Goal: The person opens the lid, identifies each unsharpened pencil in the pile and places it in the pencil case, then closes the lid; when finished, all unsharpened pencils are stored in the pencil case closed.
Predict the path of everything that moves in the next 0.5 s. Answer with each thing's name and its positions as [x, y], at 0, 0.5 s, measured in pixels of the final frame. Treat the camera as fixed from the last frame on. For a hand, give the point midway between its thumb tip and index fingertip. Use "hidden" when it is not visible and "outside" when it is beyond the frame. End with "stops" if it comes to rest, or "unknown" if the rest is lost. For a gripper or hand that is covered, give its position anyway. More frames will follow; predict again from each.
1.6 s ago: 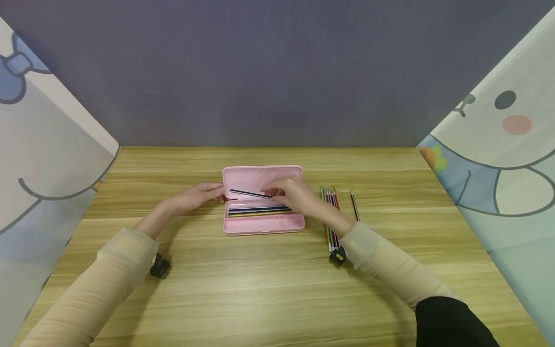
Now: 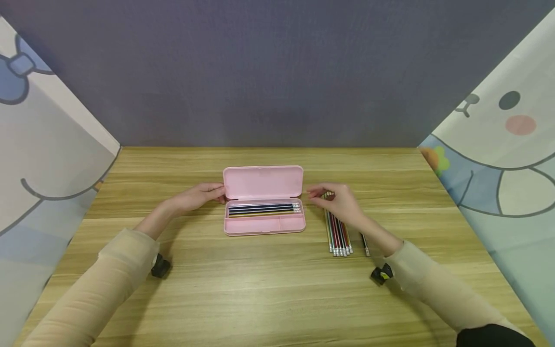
right hand: [310, 198] [336, 200]

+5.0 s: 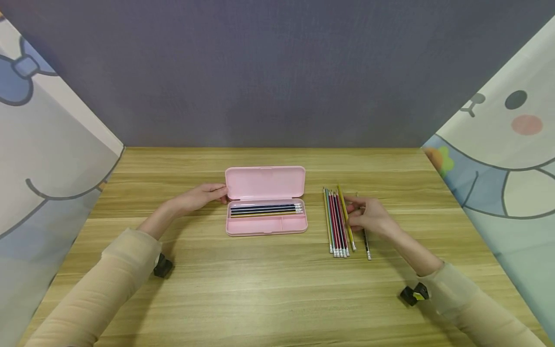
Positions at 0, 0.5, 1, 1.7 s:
yellow unsharpened pencil: [346, 218] [346, 207] [337, 191] [303, 175]
right hand: [349, 212] [350, 201] [338, 185] [304, 171]

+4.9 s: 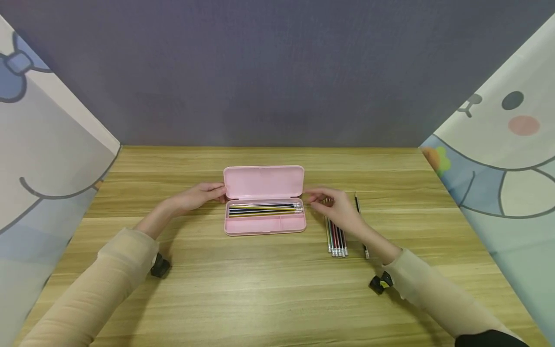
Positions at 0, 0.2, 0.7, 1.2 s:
right hand: [309, 200] [316, 200] [325, 204] [330, 210]

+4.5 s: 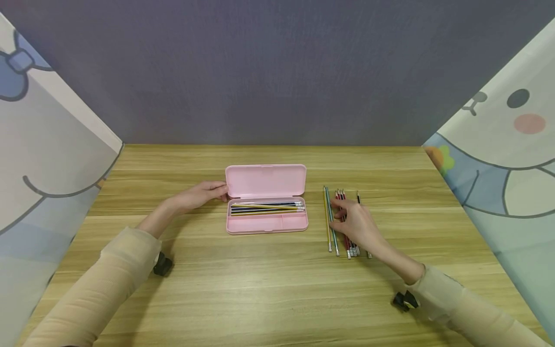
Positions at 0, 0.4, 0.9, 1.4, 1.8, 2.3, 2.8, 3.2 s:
teal unsharpened pencil: [332, 221] [334, 220] [333, 221] [334, 220] [334, 217] [333, 206] [324, 185] [304, 171]
right hand: [333, 215] [334, 214] [335, 215] [336, 213] [336, 209] [335, 200] [326, 178] [304, 166]

